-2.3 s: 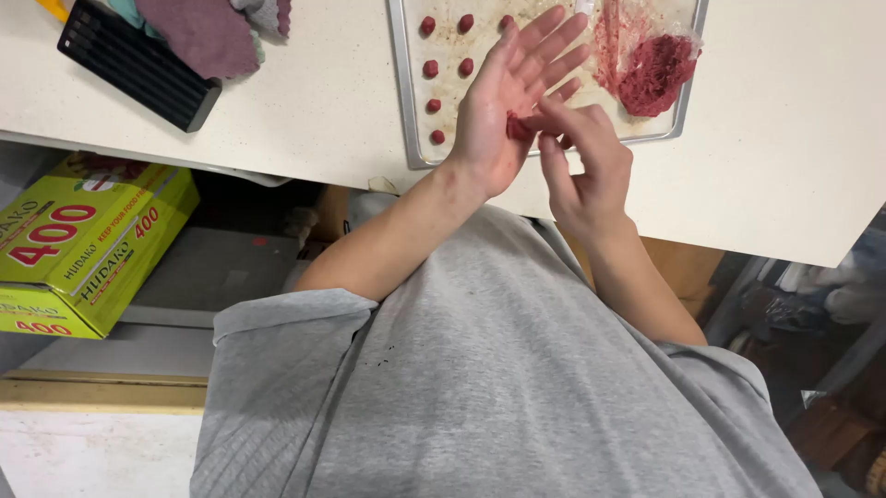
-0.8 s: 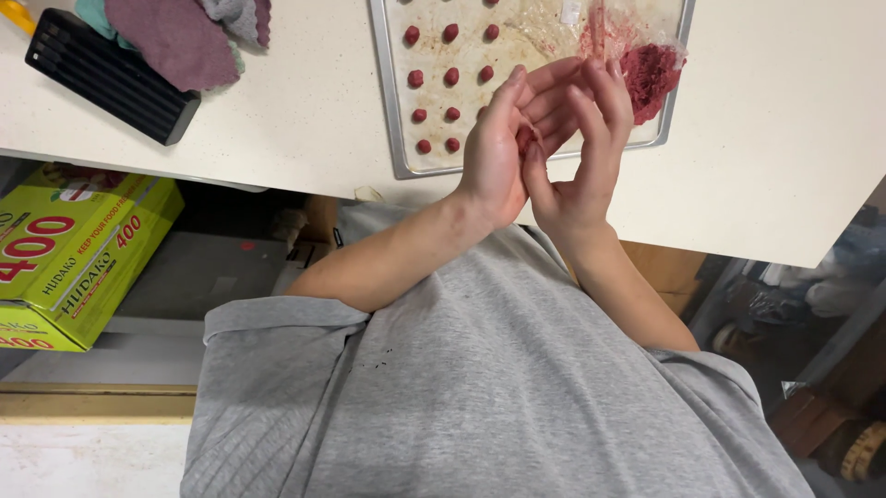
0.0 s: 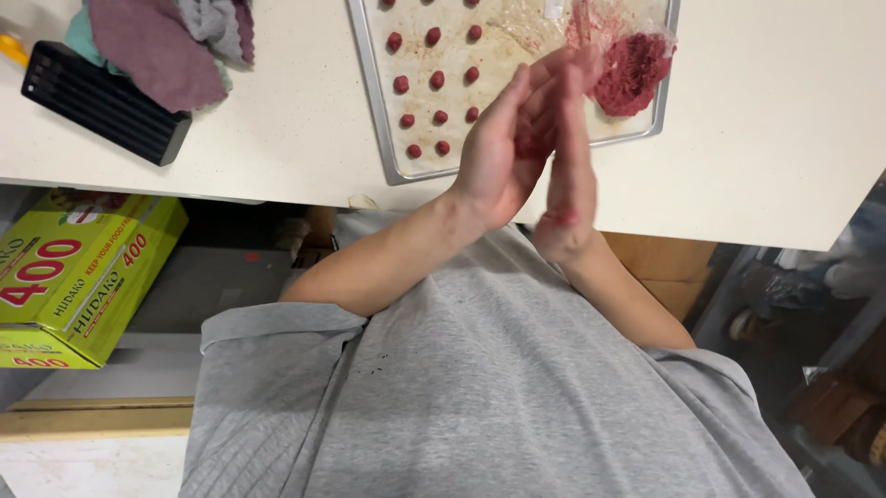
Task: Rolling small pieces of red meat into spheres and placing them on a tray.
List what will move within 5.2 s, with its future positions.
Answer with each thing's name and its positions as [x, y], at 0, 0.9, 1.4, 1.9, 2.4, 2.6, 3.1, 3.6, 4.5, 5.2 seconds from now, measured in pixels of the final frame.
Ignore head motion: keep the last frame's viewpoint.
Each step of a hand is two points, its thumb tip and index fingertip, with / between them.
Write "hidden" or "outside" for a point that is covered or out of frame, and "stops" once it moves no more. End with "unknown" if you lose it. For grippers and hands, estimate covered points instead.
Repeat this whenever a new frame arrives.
small red meatball: [527, 141] hidden hidden hidden [517, 119] [514, 124] [517, 138] [503, 136] stops
left hand: [516, 72]/[574, 47] [487, 47]/[560, 17] [488, 48]/[572, 22] [517, 57]/[596, 51] [479, 36]/[568, 36] [476, 44]/[556, 35] [469, 78]/[522, 51] [322, 58]/[384, 27] [463, 137]/[480, 118] [453, 125]/[451, 96]
right hand: [583, 211]/[572, 92] [556, 246]/[518, 101] [514, 259]/[494, 96] [565, 218]/[565, 61] [654, 84]/[659, 70] [616, 121]/[617, 115] [509, 151]/[516, 131] [502, 144]/[501, 131] stops

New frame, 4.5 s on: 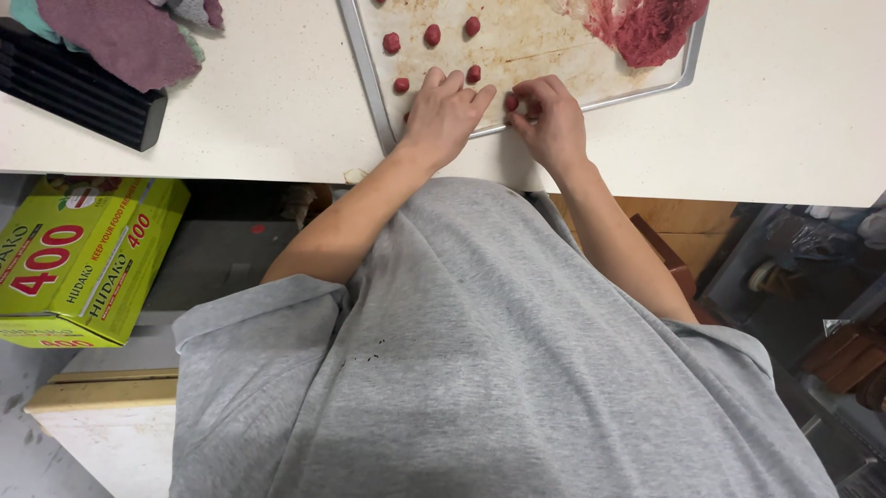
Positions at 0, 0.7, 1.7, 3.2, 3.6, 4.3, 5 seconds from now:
left hand: [468, 109]/[487, 87] [457, 96]/[453, 63] [445, 121]/[449, 91] [442, 91]/[444, 56] [423, 56]/[422, 17] [419, 30]/outside [430, 6]/outside
right hand: [510, 119]/[517, 95] [512, 117]/[513, 99] [484, 124]/[481, 105] [482, 94]/[480, 73] [485, 53]/[489, 24] [490, 38]/[491, 9] [481, 4]/outside

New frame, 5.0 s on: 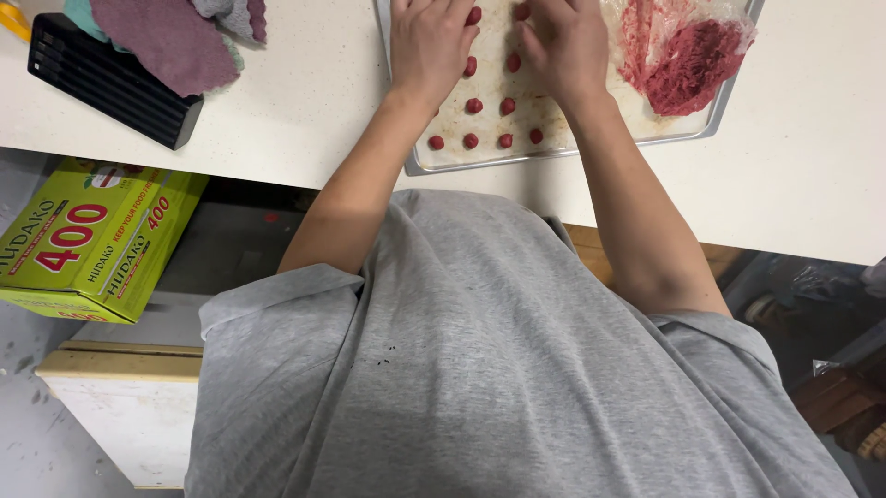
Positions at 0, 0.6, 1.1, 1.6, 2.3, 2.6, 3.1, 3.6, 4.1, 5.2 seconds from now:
right hand: [529, 28]/[531, 9] outside unknown

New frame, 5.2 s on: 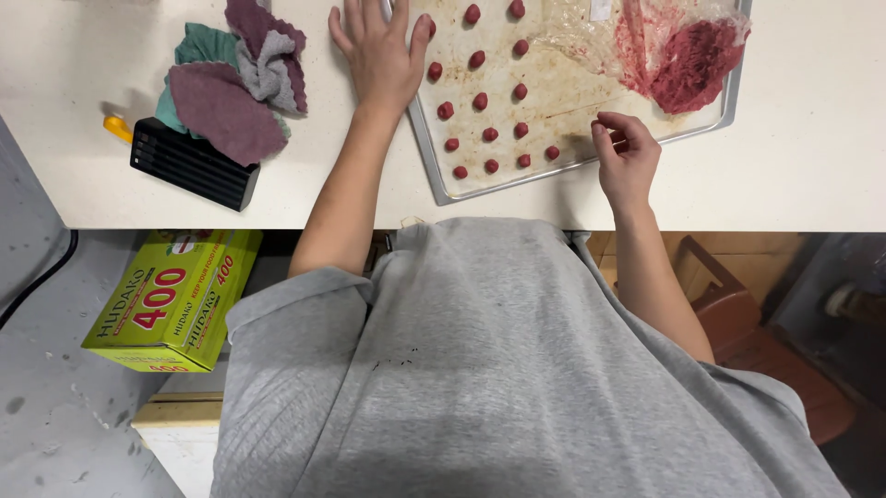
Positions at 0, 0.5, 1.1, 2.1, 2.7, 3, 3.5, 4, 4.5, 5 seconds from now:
small piece of red minced meat: hidden hidden hidden hidden hidden hidden hidden [701, 112] [618, 159] [607, 167]
left hand: [424, 19]/outside [438, 112]/[423, 84] [469, 140]/[452, 111] [466, 187]/[460, 171] [453, 177]/[456, 162] [446, 180]/[451, 159] [434, 189]/[440, 162] [485, 145]/[504, 118] [611, 112]/[663, 108] [584, 100]/[624, 94]
right hand: [596, 126]/[600, 117] [594, 126]/[596, 118] [581, 134]/[583, 126] [584, 132]/[586, 124] [670, 97]/[679, 83] [678, 101]/[682, 84] [682, 94]/[673, 91] [707, 74]/[705, 66] [610, 162]/[616, 149] [605, 180]/[614, 152]

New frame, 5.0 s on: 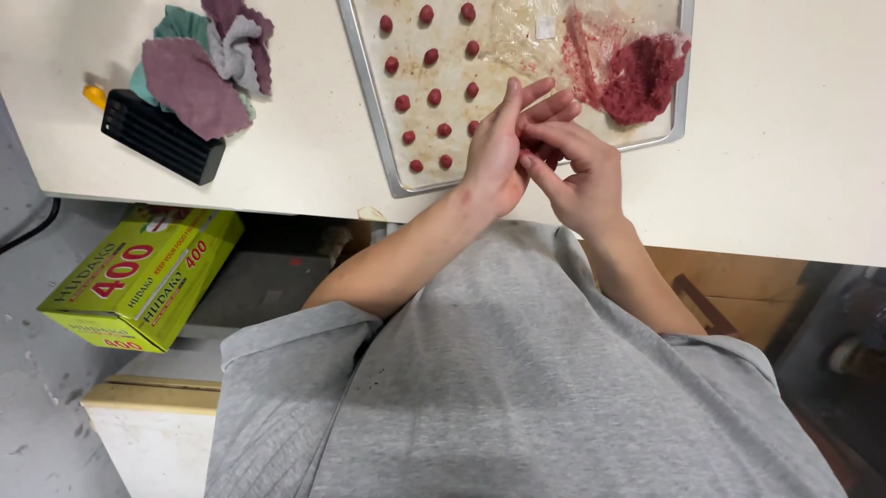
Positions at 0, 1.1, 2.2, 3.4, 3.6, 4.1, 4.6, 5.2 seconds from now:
small piece of red minced meat: [532, 147] [490, 123] [534, 180] [456, 139] [445, 135] [436, 127] [427, 130] [427, 143]
left hand: [509, 82]/[552, 81] [477, 78]/[521, 77] [507, 110]/[560, 124] [430, 87]/[469, 92] [418, 80]/[466, 77] [404, 68]/[454, 57] [383, 69]/[442, 54] [382, 58]/[463, 20]
right hand: [525, 155]/[528, 125] [618, 85]/[619, 77] [552, 194]/[550, 178] [504, 173]/[486, 138] [457, 170]/[451, 126] [458, 141]/[470, 104] [465, 151]/[494, 82] [453, 205]/[430, 151]

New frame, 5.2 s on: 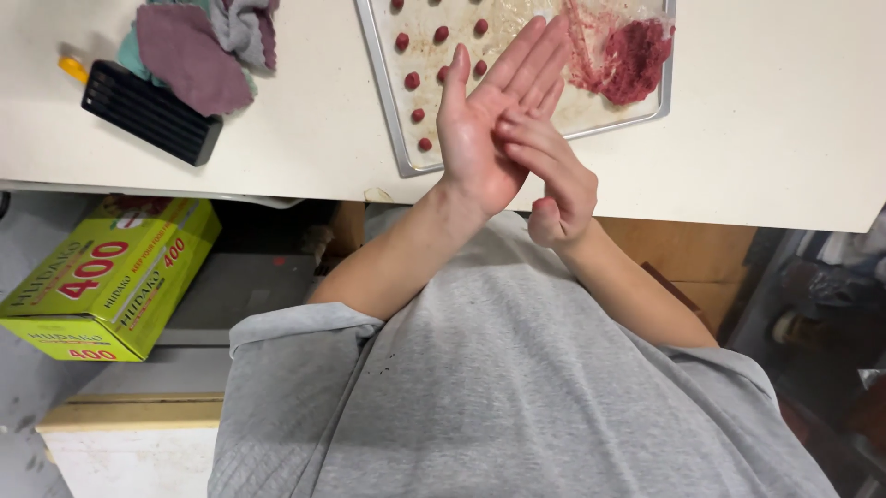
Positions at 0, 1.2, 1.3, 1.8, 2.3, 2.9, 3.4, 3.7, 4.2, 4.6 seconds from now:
small piece of red minced meat: [504, 136] hidden hidden hidden hidden hidden [642, 128] [628, 109] [624, 114] [600, 123]
left hand: [457, 54]/[540, 22] [478, 16]/outside [484, 20]/outside [566, 115]/[599, 10] [691, 256]/[762, 142] [682, 213]/[716, 97] [656, 153]/[670, 95] [634, 127]/[633, 90] [616, 124]/[620, 107] [553, 109]/[556, 86]
right hand: [543, 193]/[509, 143] [512, 214]/[490, 98] [537, 188]/[521, 71] [689, 239]/[647, 77] [765, 167]/[696, 56] [750, 132]/[703, 41] [749, 90]/[669, 28] [668, 108]/[635, 77] [620, 124]/[618, 99] [609, 127]/[605, 114]

